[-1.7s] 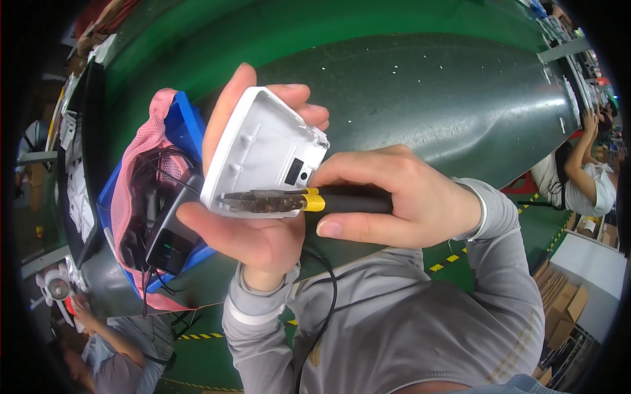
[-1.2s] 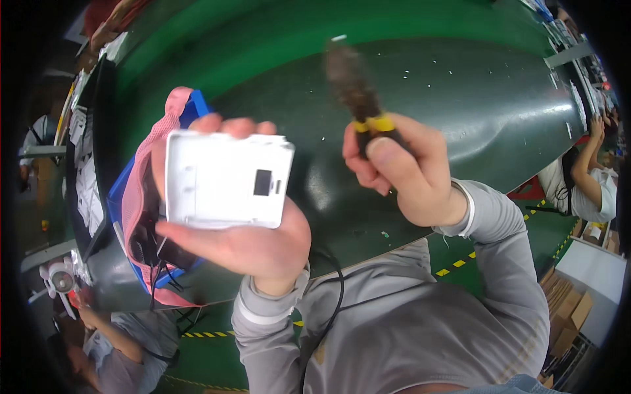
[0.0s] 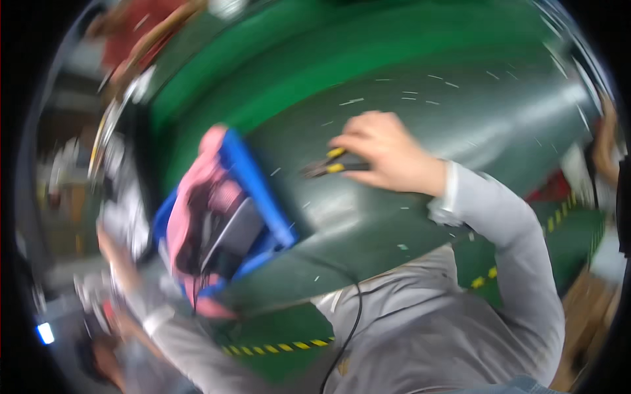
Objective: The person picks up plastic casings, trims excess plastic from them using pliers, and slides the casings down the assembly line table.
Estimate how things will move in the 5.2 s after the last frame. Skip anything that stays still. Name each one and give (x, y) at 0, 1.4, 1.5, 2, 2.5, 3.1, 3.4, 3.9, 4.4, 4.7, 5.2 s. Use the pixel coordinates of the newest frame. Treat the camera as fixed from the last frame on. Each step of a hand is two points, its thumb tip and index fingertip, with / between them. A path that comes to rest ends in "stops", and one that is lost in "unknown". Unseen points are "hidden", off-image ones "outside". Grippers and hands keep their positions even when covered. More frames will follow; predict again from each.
left hand: (106, 210)/(115, 203) (172, 287)/(161, 283) (163, 304)/(156, 302) (179, 339)/(176, 331) (278, 283)/(274, 276) (299, 278)/(299, 272) (315, 281)/(319, 277) (319, 302)/(327, 300) (323, 302)/(332, 301) (327, 287)/(336, 284) (268, 322)/(260, 312)
right hand: (348, 175)/(335, 147) (327, 192)/(320, 157) (329, 193)/(321, 154) (335, 189)/(323, 152) (337, 189)/(326, 153) (336, 188)/(323, 153) (340, 197)/(330, 159) (458, 247)/(462, 246) (462, 252)/(465, 254) (466, 236)/(469, 238) (463, 258)/(462, 257)

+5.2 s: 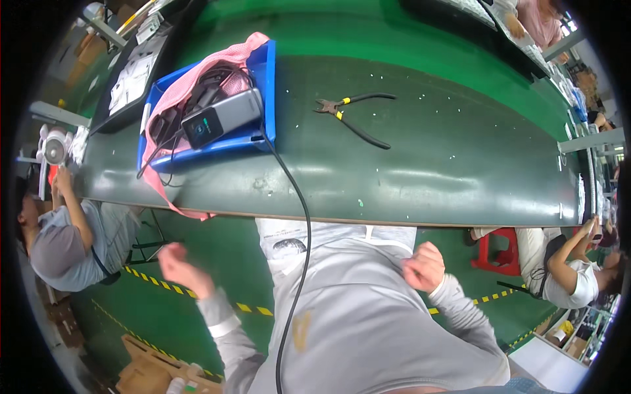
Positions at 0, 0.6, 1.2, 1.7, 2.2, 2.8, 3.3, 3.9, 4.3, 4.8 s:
black and yellow cutting pliers: (343, 108) (343, 108) (343, 108) (343, 108) (343, 108) (343, 108) (351, 124) (426, 74) (425, 96) (439, 84)
gray power bank: (223, 119) (220, 122) (220, 104) (225, 112) (234, 108) stops
white plastic casing: hidden hidden hidden (536, 173) (534, 186) (370, 41) (364, 39) (367, 42) (365, 46) (404, 45)
left hand: (198, 227)/(196, 215) (197, 150)/(194, 109) (178, 122)/(194, 76) (165, 123)/(176, 86) (171, 120)/(169, 74) (297, 32)/(342, 29) (284, 30)/(353, 25) (287, 40)/(360, 30) (286, 43)/(341, 21) (329, 46)/(387, 36)
right hand: (405, 262)/(406, 259) (241, 128)/(228, 97) (233, 133)/(238, 92) (285, 135)/(287, 111) (524, 191)/(537, 185) (368, 139)/(385, 70) (374, 150)/(373, 116) (433, 98)/(399, 75) (412, 120)/(391, 92) (416, 97)/(417, 86)

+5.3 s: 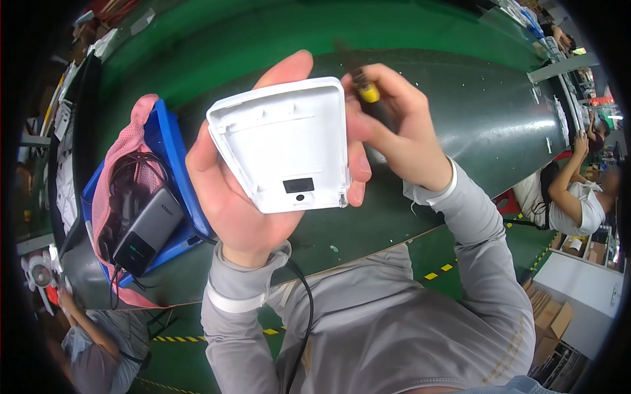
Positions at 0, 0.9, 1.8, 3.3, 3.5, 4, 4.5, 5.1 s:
black and yellow cutting pliers: (367, 91) (367, 72) (359, 151) (321, 191) (321, 191) (323, 188) (349, 184) (328, 112)
white plastic casing: (281, 146) (303, 139) (269, 135) (305, 139) (305, 139) (310, 137) (137, 261) (80, 302)
left hand: (197, 115)/(284, 35) (216, 107)/(302, 50) (172, 169)/(225, 65) (202, 174)/(263, 72) (202, 170)/(265, 71) (206, 163)/(272, 72) (255, 174)/(262, 94) (147, 151)/(179, 88)
right hand: (344, 117)/(347, 87) (353, 93)/(338, 85) (367, 182)/(331, 169) (332, 226)/(328, 208) (331, 227)/(324, 202) (329, 221)/(321, 195) (342, 189)/(335, 172) (328, 126)/(324, 100)

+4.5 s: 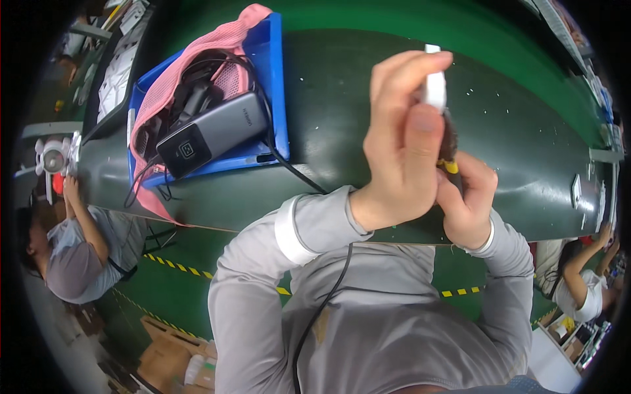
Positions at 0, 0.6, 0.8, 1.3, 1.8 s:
black and yellow cutting pliers: (451, 165) (435, 99) (424, 114) (401, 94) (571, 180)
white plastic casing: (434, 81) (348, 70) (115, 93) hidden hidden
left hand: (411, 110)/(421, 51) (292, 33)/(332, 4) (90, 88)/(106, 65) (142, 47)/(134, 47) unknown
right hand: (437, 169)/(434, 152) (426, 111)/(433, 86) (428, 128)/(431, 100) (410, 112)/(419, 94) (562, 189)/(571, 179)

